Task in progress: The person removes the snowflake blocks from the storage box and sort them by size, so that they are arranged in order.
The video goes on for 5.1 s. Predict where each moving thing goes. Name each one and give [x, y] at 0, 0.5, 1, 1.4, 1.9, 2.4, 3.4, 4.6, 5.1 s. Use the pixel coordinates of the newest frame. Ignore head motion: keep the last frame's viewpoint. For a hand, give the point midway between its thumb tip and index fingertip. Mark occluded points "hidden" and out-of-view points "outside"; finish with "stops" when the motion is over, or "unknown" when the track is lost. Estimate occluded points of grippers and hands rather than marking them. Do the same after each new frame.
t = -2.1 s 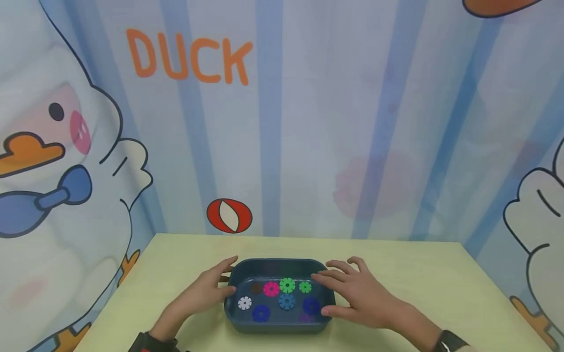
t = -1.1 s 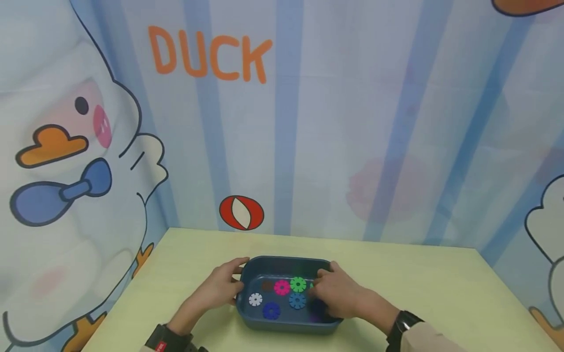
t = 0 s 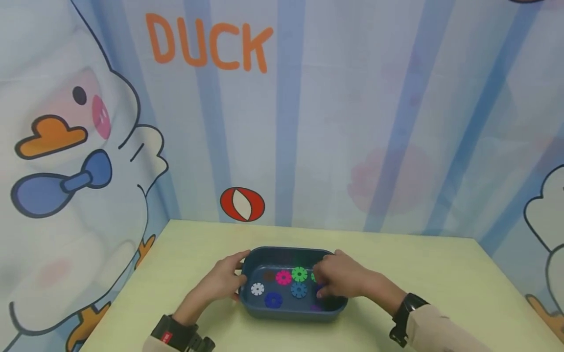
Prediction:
dark blue snowflake block: [321, 291] [342, 263] [361, 268] [358, 280] stops
light blue snowflake block: [299, 289] [299, 289] [299, 289] [299, 289] [299, 289] [299, 289] [299, 289] [301, 275] [322, 264]
right hand: [318, 282] [333, 258] [351, 260] [348, 271] [346, 275] [343, 258] [294, 281] [297, 270] [314, 257]

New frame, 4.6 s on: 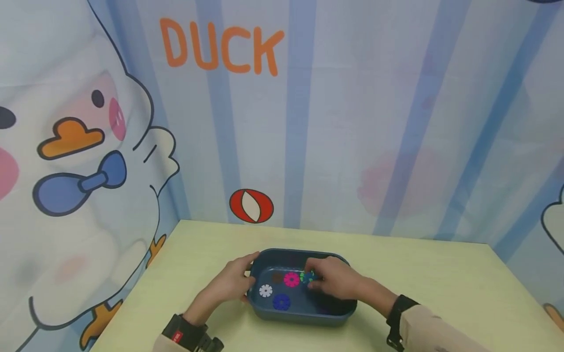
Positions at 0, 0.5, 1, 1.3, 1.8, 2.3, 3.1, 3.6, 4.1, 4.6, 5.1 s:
light blue snowflake block: [309, 278] [330, 267] [350, 268] [365, 271] [387, 283] [385, 290] stops
right hand: [305, 273] [323, 260] [343, 261] [357, 262] [376, 273] [374, 280] [360, 264] [334, 252] [312, 260] [304, 268] [304, 271]

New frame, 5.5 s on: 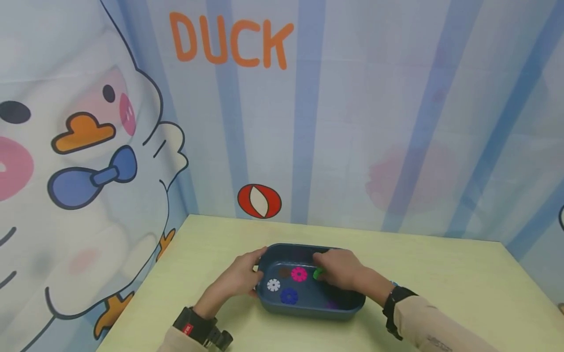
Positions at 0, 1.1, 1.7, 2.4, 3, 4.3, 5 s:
large green snowflake block: [319, 274] [346, 262] [366, 267] [388, 279] [398, 281] [411, 290] [411, 293]
right hand: [316, 267] [338, 255] [357, 258] [376, 268] [385, 269] [397, 275] [346, 247]

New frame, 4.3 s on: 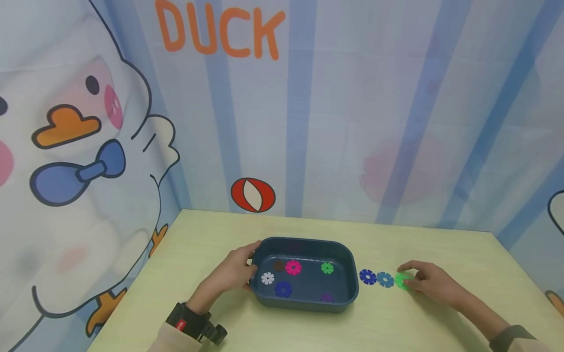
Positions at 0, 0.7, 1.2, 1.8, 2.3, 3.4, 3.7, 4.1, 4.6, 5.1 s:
pink snowflake block: [293, 267] [293, 267] [293, 267] [294, 268] [300, 269] [334, 250] [347, 252] [359, 254] [373, 259] [389, 264]
right hand: [390, 267] [340, 240] [305, 250] [291, 261] [296, 264] [326, 244] [337, 244] [350, 247] [362, 252] [376, 256]

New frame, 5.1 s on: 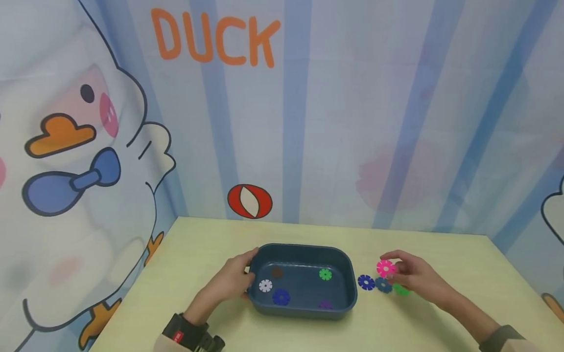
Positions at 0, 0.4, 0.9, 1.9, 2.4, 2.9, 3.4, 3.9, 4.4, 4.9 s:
pink snowflake block: [386, 268] [391, 272] [403, 274] [422, 284] [421, 289] stops
right hand: [374, 260] [378, 262] [391, 266] [412, 273] [409, 277] [406, 269] [368, 251] [341, 250] [327, 253] [305, 253]

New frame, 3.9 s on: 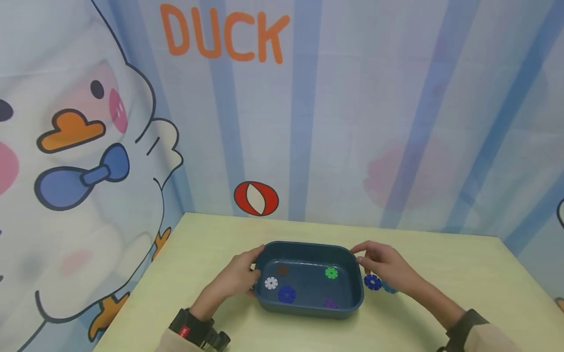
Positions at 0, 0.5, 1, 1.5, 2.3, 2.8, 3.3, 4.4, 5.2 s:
dark blue snowflake block: [286, 294] [286, 294] [286, 294] [286, 294] [289, 292] [304, 273] [325, 263] [360, 267] [379, 272]
right hand: [348, 250] [333, 251] [311, 251] [288, 267] [285, 281] [298, 268] [316, 256] [350, 258] [368, 264]

